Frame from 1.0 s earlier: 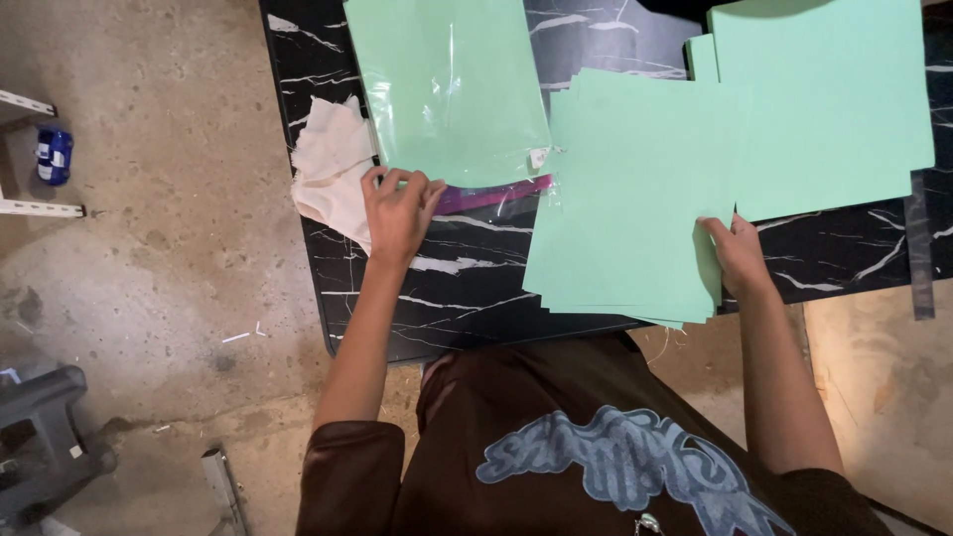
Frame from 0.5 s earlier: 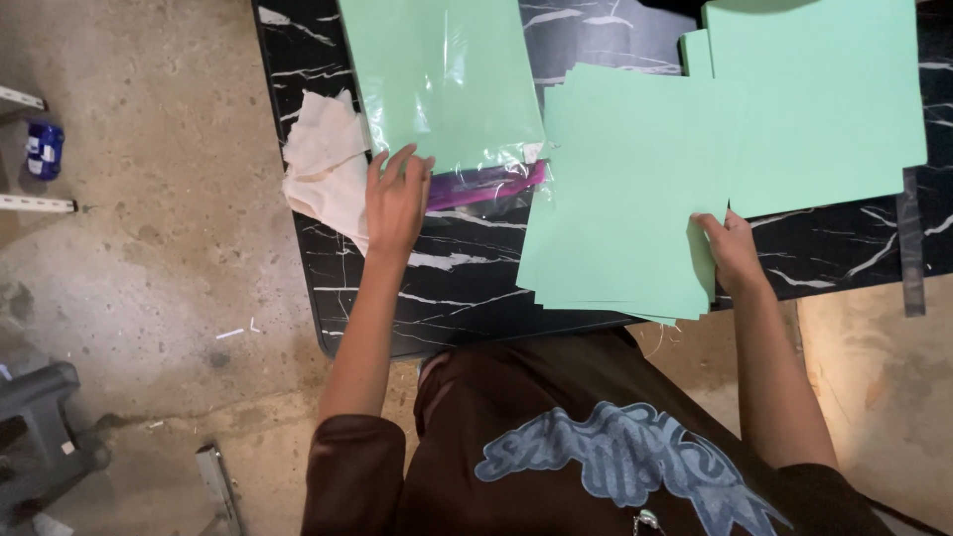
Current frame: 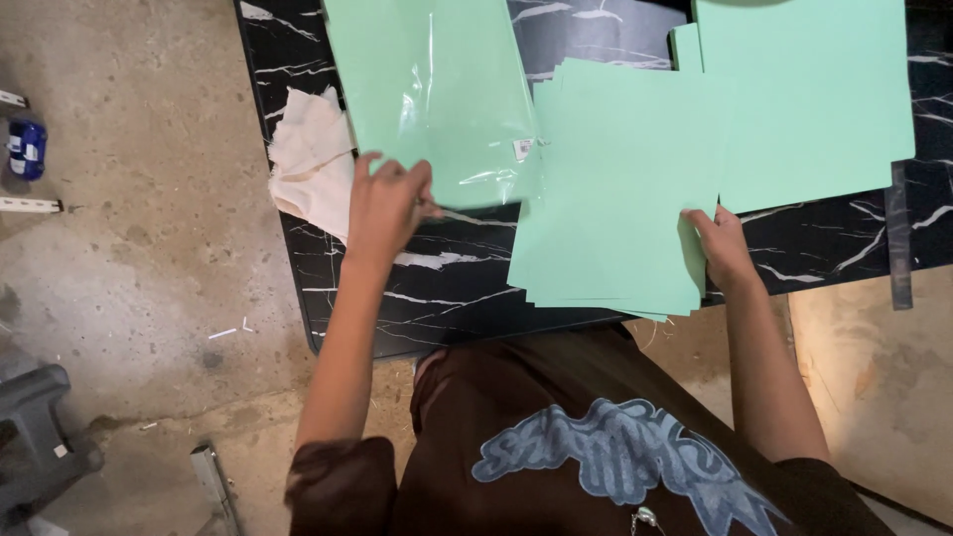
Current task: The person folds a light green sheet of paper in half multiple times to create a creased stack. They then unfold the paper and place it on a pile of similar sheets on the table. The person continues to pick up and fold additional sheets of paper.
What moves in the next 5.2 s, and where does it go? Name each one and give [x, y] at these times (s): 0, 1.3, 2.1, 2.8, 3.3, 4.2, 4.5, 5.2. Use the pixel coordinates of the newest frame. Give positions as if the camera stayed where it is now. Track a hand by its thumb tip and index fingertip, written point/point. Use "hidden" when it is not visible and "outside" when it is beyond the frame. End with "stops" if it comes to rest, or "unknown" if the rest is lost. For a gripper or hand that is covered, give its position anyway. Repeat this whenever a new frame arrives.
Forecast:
loose stack of light green sheets: [621, 189] [604, 198] [628, 173] [609, 204] [604, 198] [607, 198] [609, 198] [624, 194]
light green paper sheet: [435, 101] [614, 210] [636, 166] hidden hidden hidden hidden hidden
light green paper sheet: hidden [411, 56] [550, 259] [622, 210] [613, 208] [616, 205] [618, 205] [628, 203]
light green paper sheet: hidden hidden [416, 66] [416, 66] [416, 66] [416, 66] [414, 83] [442, 186]
left hand: [445, 203]/[420, 191] [431, 143]/[413, 114] [563, 334]/[549, 330] [582, 124]/[588, 101] [407, 170]/[399, 137] [403, 166]/[393, 135] [400, 160]/[392, 149] [460, 285]/[463, 286]
right hand: [687, 211]/[683, 213] [664, 220]/[665, 220] [680, 219]/[676, 213] [694, 217]/[690, 221] [666, 226]/[668, 226] stops

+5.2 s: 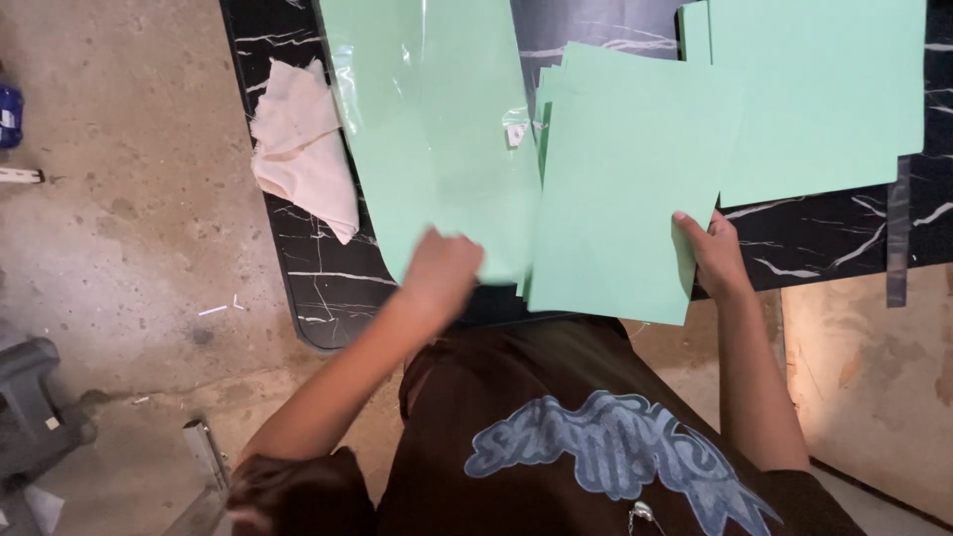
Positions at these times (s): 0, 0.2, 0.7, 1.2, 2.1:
loose stack of light green sheets: [628, 182] [631, 175] [600, 183] [591, 190] [616, 191]
light green paper sheet: [444, 171] [515, 291] [608, 230] [599, 199] [621, 199]
left hand: [460, 273]/[463, 274] [526, 365]/[538, 371] [581, 102]/[583, 101] [424, 106]/[418, 77] [409, 154]/[408, 135]

